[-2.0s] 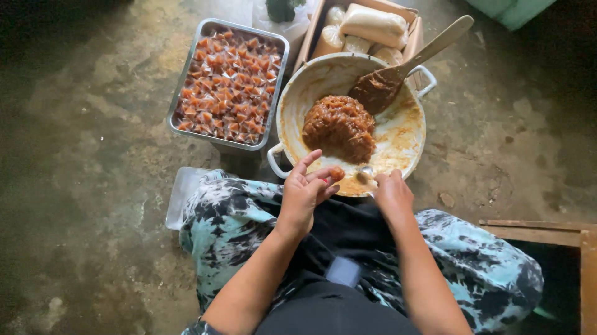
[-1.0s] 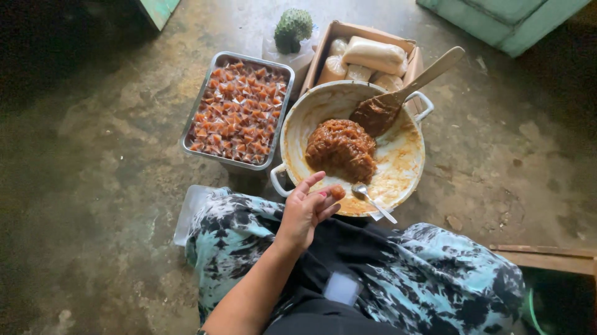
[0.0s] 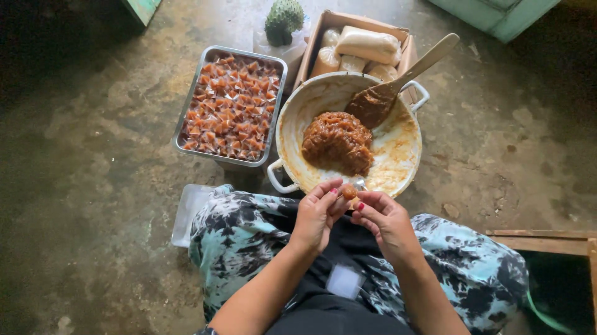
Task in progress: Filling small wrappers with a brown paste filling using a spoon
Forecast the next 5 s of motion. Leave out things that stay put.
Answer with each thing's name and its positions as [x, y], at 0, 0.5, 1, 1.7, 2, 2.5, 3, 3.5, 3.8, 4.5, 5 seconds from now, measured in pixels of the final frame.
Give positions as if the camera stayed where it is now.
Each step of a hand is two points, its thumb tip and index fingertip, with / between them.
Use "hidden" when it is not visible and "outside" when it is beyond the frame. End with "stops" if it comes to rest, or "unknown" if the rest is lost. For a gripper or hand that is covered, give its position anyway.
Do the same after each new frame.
clear wrapper with brown paste: [349, 193] [353, 203] [360, 201] [353, 197] [353, 200] [357, 206] [356, 220] [356, 226] [355, 219] [358, 205] [374, 188]
left hand: [337, 189]/[341, 181] [342, 196]/[345, 195] [348, 207]/[354, 187] [351, 205]/[356, 191] [351, 205]/[352, 194] [354, 216]/[357, 201] [352, 225]/[357, 209] [358, 233]/[361, 213] [356, 228]/[357, 217] [352, 197]/[357, 197] [370, 181]/[370, 183]
right hand: [357, 205]/[358, 195] [363, 211]/[356, 194] [371, 209]/[363, 187] [362, 214]/[364, 210] [362, 211]/[362, 209] [372, 214]/[372, 213] [367, 224]/[345, 186] [370, 226]/[337, 186] [378, 212]/[354, 182] [369, 196]/[367, 200] [385, 179]/[379, 184]

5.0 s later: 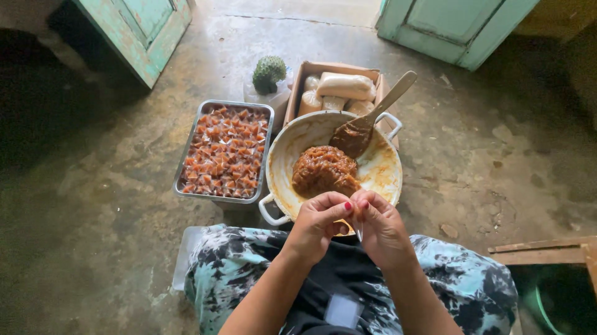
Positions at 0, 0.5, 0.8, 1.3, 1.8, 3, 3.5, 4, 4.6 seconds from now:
clear wrapper with brown paste: [355, 211] [344, 202] [343, 201] [346, 203] [352, 209] stops
left hand: [350, 205]/[351, 206] [338, 193]/[342, 191] [337, 195]/[342, 192] [342, 196]/[346, 192] [349, 211]/[348, 206] [350, 212]/[351, 205] [350, 214]/[350, 208] [351, 215]/[351, 210] [344, 211]/[347, 208]
right hand: [364, 202]/[361, 207] [351, 213]/[351, 194] [347, 210]/[348, 191] [355, 207]/[352, 196] [361, 214]/[359, 207] [362, 212]/[361, 212] [358, 217]/[359, 213] [357, 214]/[358, 213] [364, 207]/[361, 209]

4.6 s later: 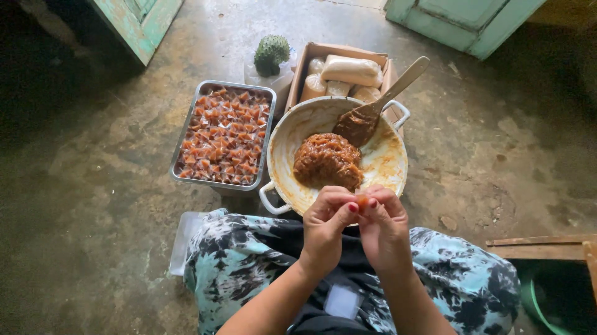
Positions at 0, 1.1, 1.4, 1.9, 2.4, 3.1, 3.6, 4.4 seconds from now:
clear wrapper with brown paste: [363, 202] [362, 203] [361, 201] [351, 190] [355, 191] [363, 202] [366, 206] [220, 154]
left hand: [353, 207]/[355, 203] [357, 210]/[357, 206] [358, 208]/[357, 204] [343, 192]/[348, 182] [348, 194]/[346, 177] [357, 206]/[357, 198] [361, 214]/[361, 208] [207, 154]/[213, 145]
right hand: [373, 203]/[371, 205] [369, 211]/[366, 206] [371, 210]/[367, 199] [356, 194]/[359, 179] [365, 199]/[362, 183] [370, 206]/[367, 202] [369, 213]/[369, 210] [374, 200]/[373, 192]

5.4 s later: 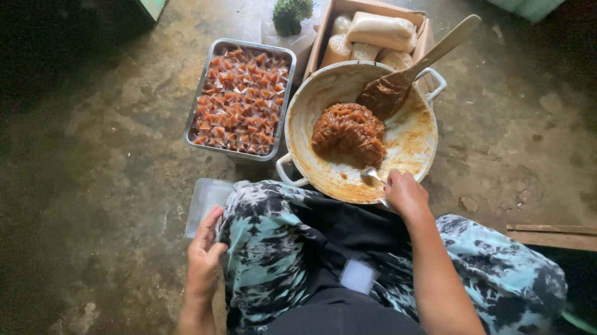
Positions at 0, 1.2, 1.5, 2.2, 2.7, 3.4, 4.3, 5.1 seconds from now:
small metal spoon: [379, 181] [343, 153] [349, 153] [345, 163] [349, 162] [351, 166] [343, 162] [341, 173]
left hand: [223, 249]/[222, 212] [352, 272]/[359, 268] [354, 271]/[360, 268] [356, 271]/[362, 268] [362, 269]/[371, 264] [363, 265]/[363, 263] [360, 259]/[365, 261] [360, 266]/[364, 264]
right hand: [387, 186]/[391, 185] [357, 173]/[348, 154] [366, 175]/[354, 156] [362, 175]/[349, 165] [363, 174]/[354, 165] [363, 178]/[354, 166] [357, 174]/[347, 167] [352, 185]/[344, 174]

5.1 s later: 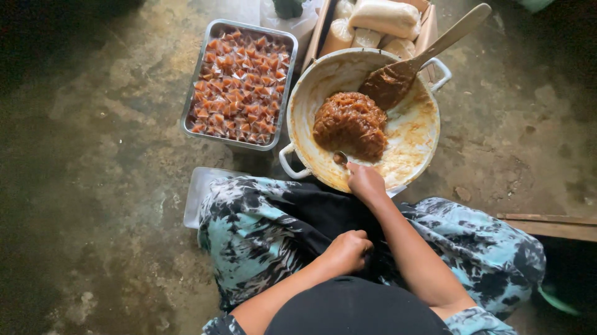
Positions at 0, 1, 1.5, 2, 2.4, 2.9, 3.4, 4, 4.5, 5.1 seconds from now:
small metal spoon: [346, 164] [365, 159] [384, 170] [391, 191] [386, 192] [378, 194] [376, 188] [384, 185] [377, 189] [400, 169]
clear wrapper with brown paste: hidden hidden hidden [349, 186] [367, 181] [361, 179] [351, 174] [344, 173] stops
left hand: [362, 256]/[366, 254] [356, 238]/[352, 239] [326, 229]/[337, 215] [349, 191]/[353, 167] [362, 188]/[356, 154] [357, 190]/[353, 156] [350, 184]/[344, 153] [339, 181]/[336, 150] [339, 181]/[334, 152] [336, 179]/[328, 148]
right hand: [354, 175]/[346, 164] [380, 174]/[368, 159] [391, 185]/[382, 168] [394, 212]/[388, 189] [391, 214]/[388, 195] [384, 213]/[380, 199] [385, 209]/[380, 194] [399, 203]/[392, 189] [394, 204]/[384, 190] [411, 198]/[407, 179]

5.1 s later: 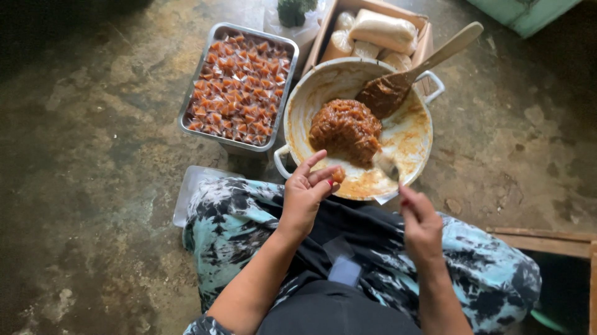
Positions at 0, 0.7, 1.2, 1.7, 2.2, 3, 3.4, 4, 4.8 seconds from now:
small metal spoon: [394, 174] [413, 186] stops
clear wrapper with brown paste: [337, 176] [344, 183] [350, 194] [358, 191] [360, 191] [375, 212] [376, 210] [377, 217] [371, 210]
left hand: [330, 183]/[324, 152] [332, 172]/[336, 168] [340, 185]/[341, 183] [357, 203]/[359, 181] [362, 196]/[361, 180] [370, 217]/[376, 192] [373, 214]/[375, 196] [370, 218]/[372, 204] [366, 202]/[372, 187]
right hand: [403, 205]/[400, 187] [357, 195]/[356, 179] [359, 201]/[356, 184] [371, 199]/[367, 169] [373, 202]/[376, 196] [405, 225]/[401, 207] [391, 213]/[390, 185] [396, 215]/[364, 175] [381, 207]/[379, 206]

